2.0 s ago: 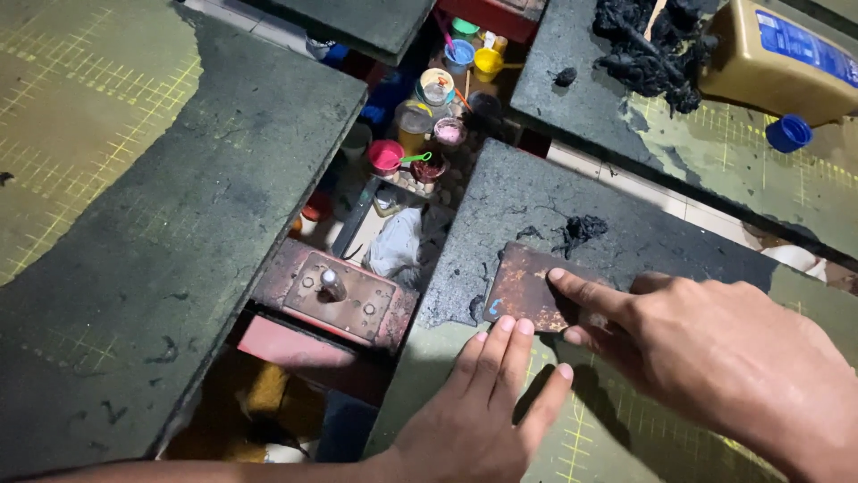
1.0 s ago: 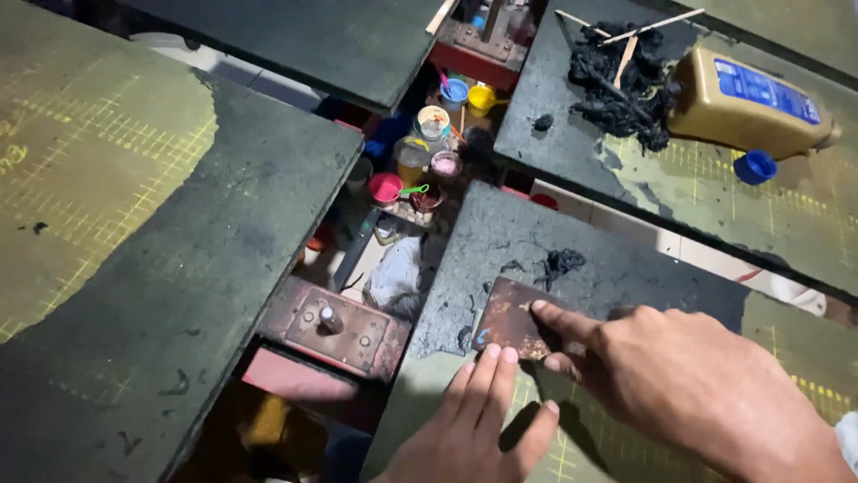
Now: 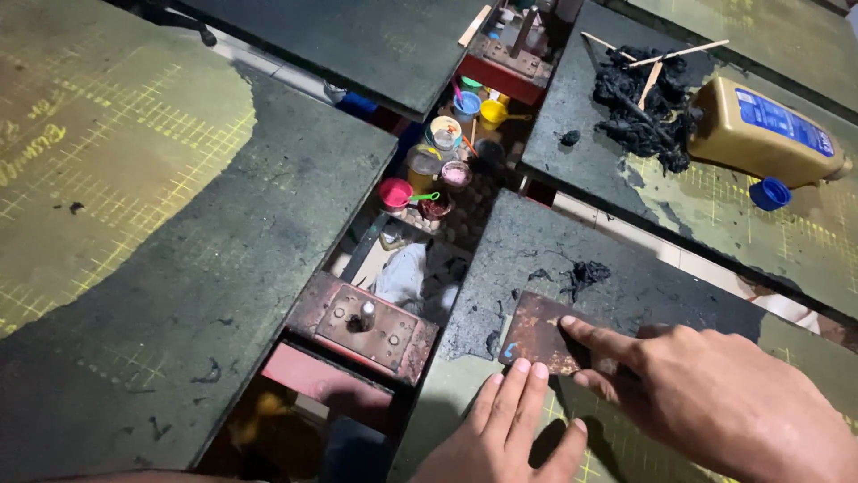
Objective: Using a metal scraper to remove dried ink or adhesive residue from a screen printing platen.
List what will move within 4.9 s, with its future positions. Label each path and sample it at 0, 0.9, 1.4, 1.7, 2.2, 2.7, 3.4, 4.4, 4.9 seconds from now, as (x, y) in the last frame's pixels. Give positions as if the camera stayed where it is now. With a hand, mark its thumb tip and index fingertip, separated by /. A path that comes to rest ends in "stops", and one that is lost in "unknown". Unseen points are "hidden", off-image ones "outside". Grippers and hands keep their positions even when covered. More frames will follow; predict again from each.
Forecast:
rusty metal scraper with white-green handle: (544, 337) (548, 339) (547, 337) (552, 340) (547, 342) (544, 340) (541, 365) (533, 360) (534, 358)
left hand: (576, 440)/(582, 416) (574, 436)/(579, 417) (572, 438)/(576, 421) (571, 433)/(582, 418) (567, 433)/(580, 418) (563, 436)/(581, 412) (469, 299)/(469, 292) (483, 325)/(503, 302) (484, 325)/(481, 306)
right hand: (580, 379)/(564, 318) (581, 383)/(565, 315) (578, 381)/(565, 318) (584, 382)/(564, 316) (584, 379)/(574, 342) (581, 378)/(559, 327) (575, 399)/(554, 351) (576, 401)/(547, 342) (566, 397)/(545, 344)

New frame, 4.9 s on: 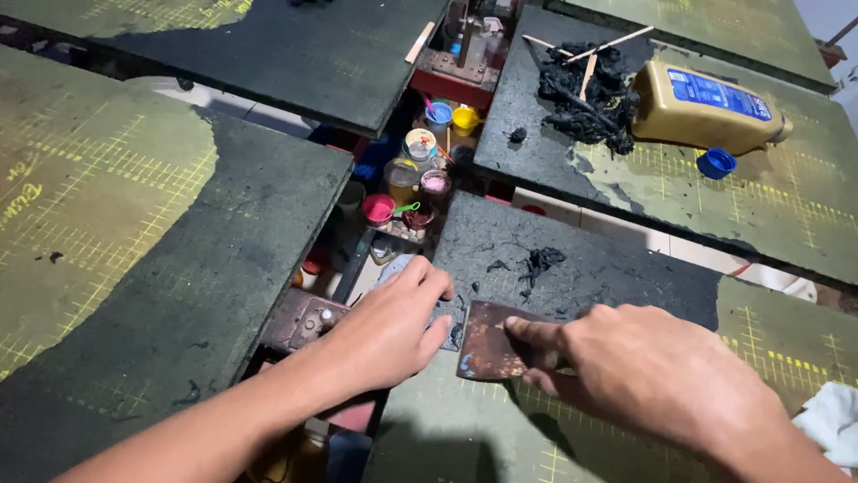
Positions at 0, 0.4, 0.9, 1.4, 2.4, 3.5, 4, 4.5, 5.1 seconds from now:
rusty metal scraper with white-green handle: (499, 345) (495, 343) (526, 329) (501, 349) (521, 352) (499, 348) (507, 340) (501, 335) (513, 332)
left hand: (451, 321)/(449, 303) (451, 316)/(450, 304) (452, 321)/(452, 302) (452, 326)/(453, 308) (445, 310)/(453, 286) (453, 324)/(457, 287) (457, 338)/(456, 289) (454, 338)/(454, 295) (464, 353)/(457, 288)
right hand: (529, 377)/(509, 331) (529, 378)/(571, 368) (572, 363)/(540, 307) (529, 379)/(510, 330) (549, 381)/(514, 327) (527, 380)/(506, 327) (535, 370)/(520, 315) (530, 370)/(518, 311) (545, 366)/(530, 317)

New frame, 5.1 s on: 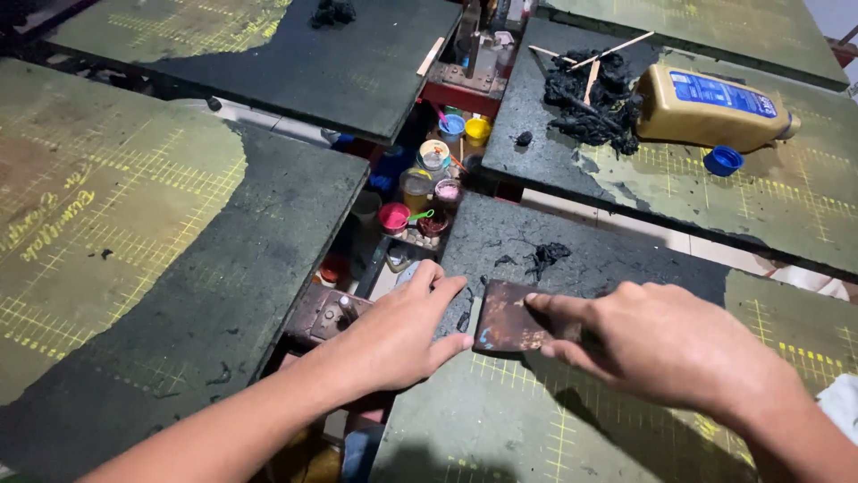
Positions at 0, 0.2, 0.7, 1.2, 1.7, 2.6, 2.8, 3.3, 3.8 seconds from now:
rusty metal scraper with white-green handle: (516, 319) (512, 323) (504, 320) (516, 327) (507, 322) (500, 328) (522, 341) (494, 345) (493, 341)
left hand: (470, 339)/(464, 280) (458, 323)/(465, 282) (461, 326)/(463, 282) (462, 328)/(463, 279) (459, 326)/(463, 282) (453, 318)/(466, 279) (450, 314)/(463, 282) (451, 320)/(468, 280) (444, 320)/(464, 282)
right hand: (546, 350)/(533, 306) (536, 353)/(527, 302) (532, 351)/(521, 299) (540, 355)/(527, 307) (531, 351)/(526, 301) (522, 360)/(515, 309) (562, 370)/(544, 326) (522, 377)/(510, 322) (518, 372)/(523, 332)

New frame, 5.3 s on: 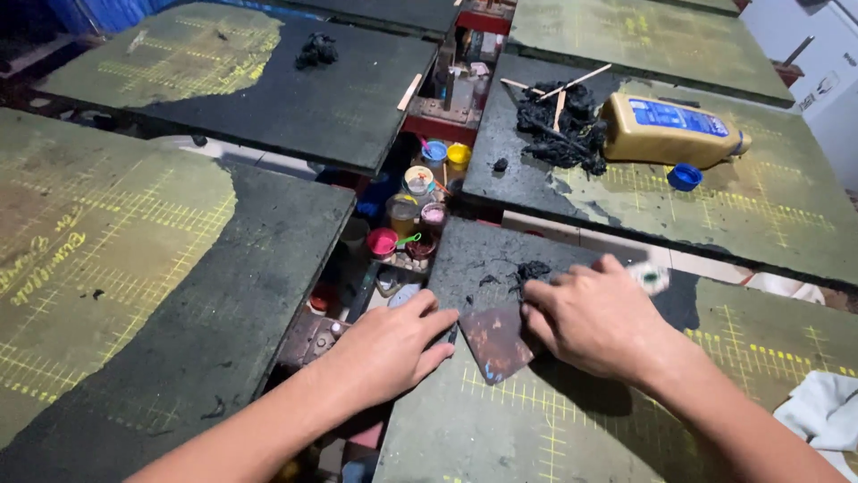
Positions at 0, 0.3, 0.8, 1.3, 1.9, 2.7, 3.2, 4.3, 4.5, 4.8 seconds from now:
rusty metal scraper with white-green handle: (504, 338) (502, 328) (498, 330) (494, 330) (494, 322) (482, 323) (510, 322) (483, 329) (485, 323) (477, 332)
left hand: (451, 350)/(456, 313) (450, 351)/(456, 317) (451, 349)/(457, 320) (450, 345)/(447, 330) (451, 350)/(445, 329) (451, 372)/(458, 314) (455, 386)/(468, 332) (447, 366)/(448, 339) stops
right hand: (519, 317)/(543, 317) (509, 281)/(549, 312) (511, 279)/(546, 290) (505, 276)/(540, 294) (501, 271)/(538, 288) (498, 274)/(527, 287) (529, 263)/(557, 279) (485, 284)/(528, 312) (488, 278)/(526, 300) (478, 290)/(515, 303)

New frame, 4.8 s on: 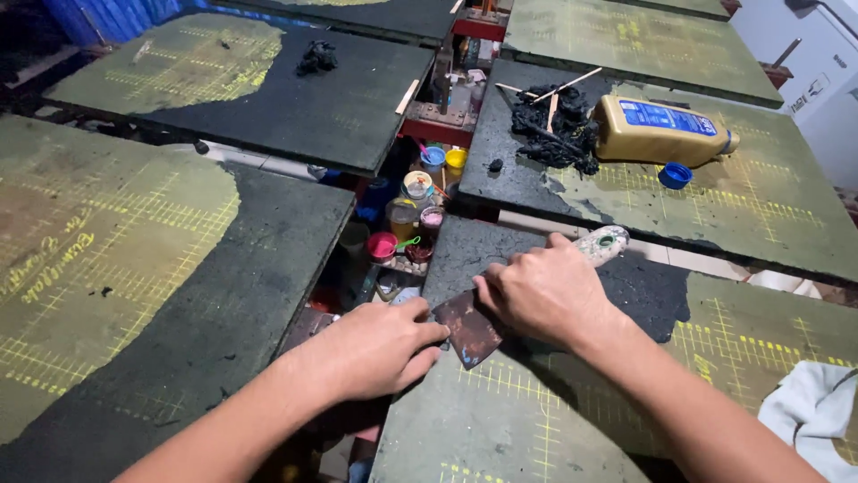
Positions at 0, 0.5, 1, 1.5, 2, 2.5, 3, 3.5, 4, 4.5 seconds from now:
rusty metal scraper with white-green handle: (473, 325) (481, 331) (500, 336) (500, 292) (498, 341) (488, 338) (484, 338) (534, 332) (501, 347) (498, 363)
left hand: (438, 354)/(445, 335) (430, 344)/(438, 324) (433, 341)/(447, 315) (440, 329)/(444, 316) (427, 343)/(428, 343) (428, 344)/(429, 342) (422, 339)/(439, 331) (434, 354)/(450, 335) (430, 349)/(433, 335) (434, 346)/(436, 336)
right hand: (473, 283)/(509, 296) (487, 289)/(505, 290) (503, 286)/(554, 301) (509, 307)/(534, 282) (519, 380)/(507, 329) (510, 378)/(500, 330) (494, 374)/(495, 325) (600, 381)/(569, 332) (553, 379)/(534, 341) (561, 384)/(520, 342)

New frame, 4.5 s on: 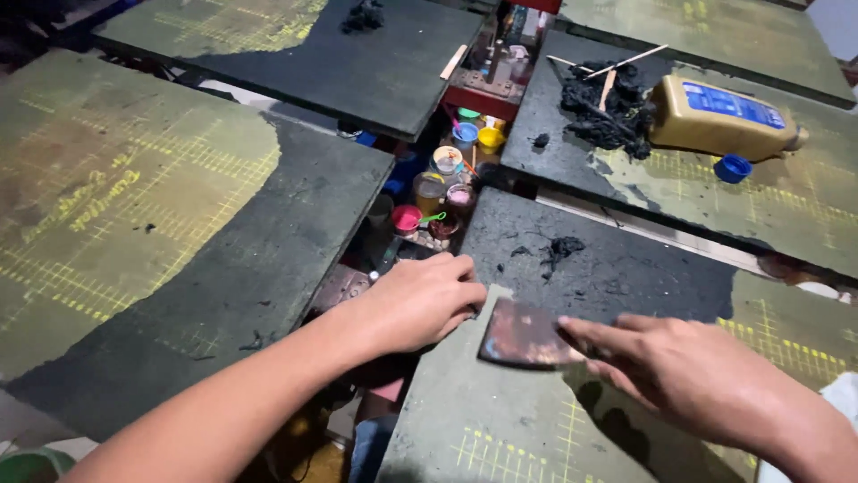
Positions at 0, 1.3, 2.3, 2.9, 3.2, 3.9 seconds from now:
rusty metal scraper with white-green handle: (532, 338) (541, 321) (557, 325) (547, 319) (543, 316) (538, 320)
left hand: (468, 314)/(471, 305) (474, 319)/(476, 303) (467, 304)/(485, 291) (474, 364)/(503, 296) (472, 368)/(499, 302) (477, 378)/(480, 271)
right hand: (598, 366)/(557, 320) (595, 371)/(562, 332) (634, 426)/(596, 360) (627, 390)/(599, 335) (621, 391)/(596, 330) (622, 372)/(594, 331)

